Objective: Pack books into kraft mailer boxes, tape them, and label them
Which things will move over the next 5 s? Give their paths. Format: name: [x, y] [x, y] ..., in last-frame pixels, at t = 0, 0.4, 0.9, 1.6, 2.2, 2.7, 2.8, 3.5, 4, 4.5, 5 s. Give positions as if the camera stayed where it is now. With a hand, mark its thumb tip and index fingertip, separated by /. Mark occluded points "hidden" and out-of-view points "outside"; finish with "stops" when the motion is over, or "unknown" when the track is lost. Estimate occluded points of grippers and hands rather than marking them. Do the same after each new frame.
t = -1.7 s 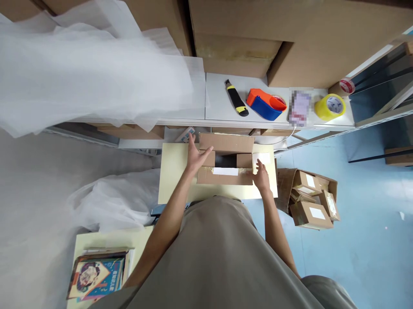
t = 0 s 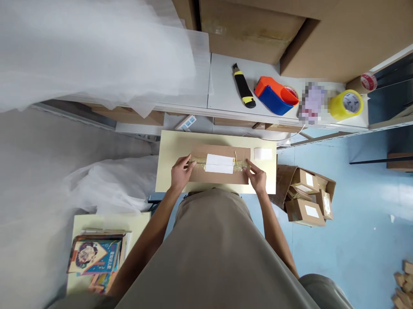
scrap of clear tape: hidden hidden hidden hidden hidden [243, 165] [245, 164] [249, 162] [253, 167] [283, 167] hidden
left hand: [195, 162]/[193, 156] [193, 164]/[191, 159] [194, 165]/[192, 159] [194, 165]/[192, 159] [194, 165]/[192, 159] [214, 148]/[213, 141] [219, 143]/[219, 136] [243, 164]/[245, 166] [245, 167]/[246, 170] [265, 171]/[267, 170] [273, 168]/[276, 168]
right hand: [244, 168]/[246, 161] [242, 170]/[243, 164] [241, 167]/[243, 163] [240, 167]/[244, 164] [240, 166]/[243, 164] [245, 165]/[246, 163] [248, 163]/[249, 162] [257, 161]/[256, 158] [262, 164]/[260, 164] [299, 170]/[295, 169] [317, 173]/[311, 172]

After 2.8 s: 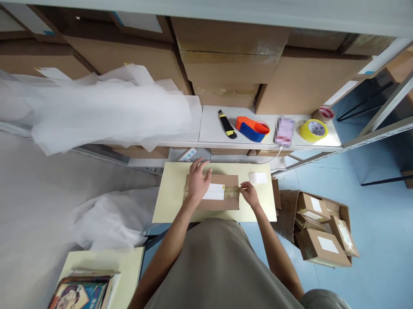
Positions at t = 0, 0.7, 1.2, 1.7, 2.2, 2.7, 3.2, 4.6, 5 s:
orange and blue tape dispenser: [252, 130] [252, 130] [252, 130] [252, 130] [252, 130] [252, 130] [252, 130] [187, 196] [177, 210]
scrap of clear tape: [237, 188] [234, 183] [238, 187] [270, 188] hidden hidden hidden hidden hidden
left hand: [209, 168]/[209, 162] [228, 185]/[231, 187] [232, 188]/[233, 191] [253, 191]/[255, 191] [260, 188]/[263, 188] [256, 186]/[259, 187] [245, 164]/[249, 163] [166, 203]/[175, 198] [133, 207]/[153, 198]
right hand: [240, 187]/[242, 186] [239, 181]/[240, 179] [245, 183]/[245, 184] [285, 189]/[284, 189] [309, 193]/[305, 192] [305, 186]/[307, 183] [259, 136]/[260, 129] [177, 208]/[192, 203] [168, 223]/[187, 211]

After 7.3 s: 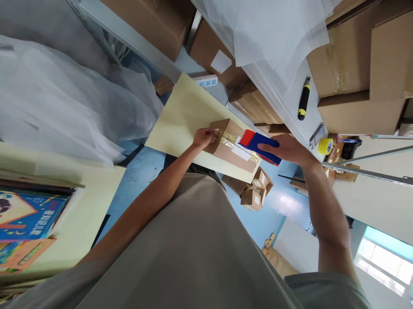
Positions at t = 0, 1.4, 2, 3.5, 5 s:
kraft mailer box: [234, 145] [234, 145] [234, 145] [251, 157] [233, 145]
orange and blue tape dispenser: [260, 146] [255, 156] [250, 155] [266, 164] [250, 172]
left hand: [219, 130]/[216, 135] [222, 141]/[225, 137] [226, 139]/[221, 136] [229, 141]/[223, 139] [203, 154]/[201, 147]
right hand: [256, 145]/[271, 154] [252, 158]/[262, 162] [248, 157]/[250, 156] [267, 165]/[263, 167] [252, 170]/[242, 172]

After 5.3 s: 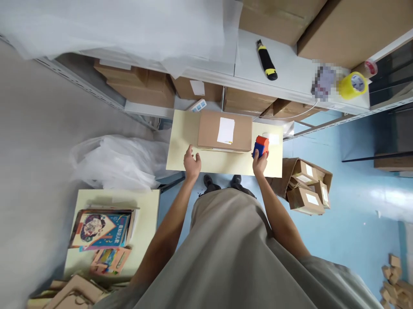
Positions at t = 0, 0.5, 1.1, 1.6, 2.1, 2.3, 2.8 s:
orange and blue tape dispenser: [261, 147] [264, 163] [278, 170] [275, 172] [276, 170] [274, 161] [265, 155]
left hand: [198, 153]/[193, 144] [257, 162]/[257, 152] [274, 165]/[273, 165] [267, 167]/[265, 169] [247, 166]/[246, 168] [239, 158]/[239, 160] [235, 150]/[234, 152]
right hand: [257, 148]/[255, 151] [262, 170]/[265, 168] [275, 179]/[274, 174] [273, 178]/[273, 171] [277, 175]/[280, 170] [275, 165]/[279, 159] [266, 159]/[270, 154]

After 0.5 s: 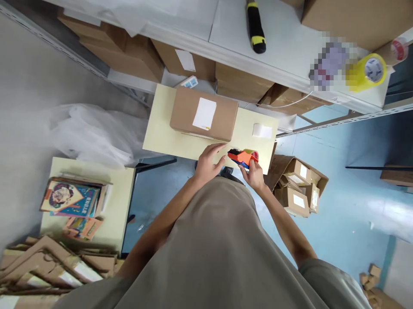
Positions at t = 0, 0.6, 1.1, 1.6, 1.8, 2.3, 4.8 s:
kraft mailer box: [204, 114] [204, 114] [204, 114] [204, 114] [204, 114] [204, 114] [221, 120]
orange and blue tape dispenser: [243, 158] [255, 168] [252, 169] [258, 168] [258, 157] [250, 150] [247, 163]
left hand: [225, 156]/[228, 145] [248, 163]/[247, 162] [241, 163]/[240, 165] [225, 159]/[224, 161] [220, 148]/[219, 150] [218, 139]/[216, 142] [224, 139]/[213, 135]
right hand: [239, 165]/[244, 164] [251, 177]/[253, 172] [249, 176]/[253, 169] [257, 174]/[262, 169] [258, 162]/[264, 157] [250, 154]/[257, 150] [247, 171]/[250, 165]

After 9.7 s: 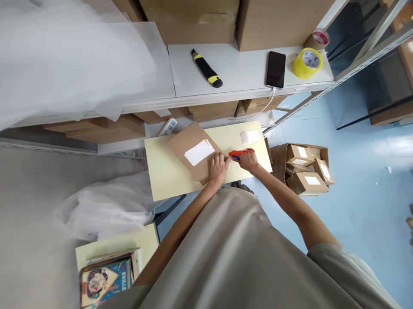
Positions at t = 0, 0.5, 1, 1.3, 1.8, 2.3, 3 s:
kraft mailer box: [197, 153] [194, 152] [194, 152] [198, 151] [217, 138] stops
orange and blue tape dispenser: [241, 155] [239, 156] [238, 150] [237, 142] [241, 76] [238, 56] [238, 56]
left hand: [225, 163]/[229, 158] [223, 163]/[227, 158] [223, 164]/[225, 158] [226, 164]/[226, 158] [246, 95]/[240, 76] [260, 73]/[258, 57] [217, 127]/[212, 123]
right hand: [237, 159]/[243, 159] [234, 159]/[241, 161] [239, 151]/[244, 153] [236, 144]/[241, 144] [248, 92]/[242, 78] [256, 53]/[249, 45] [251, 124]/[245, 126]

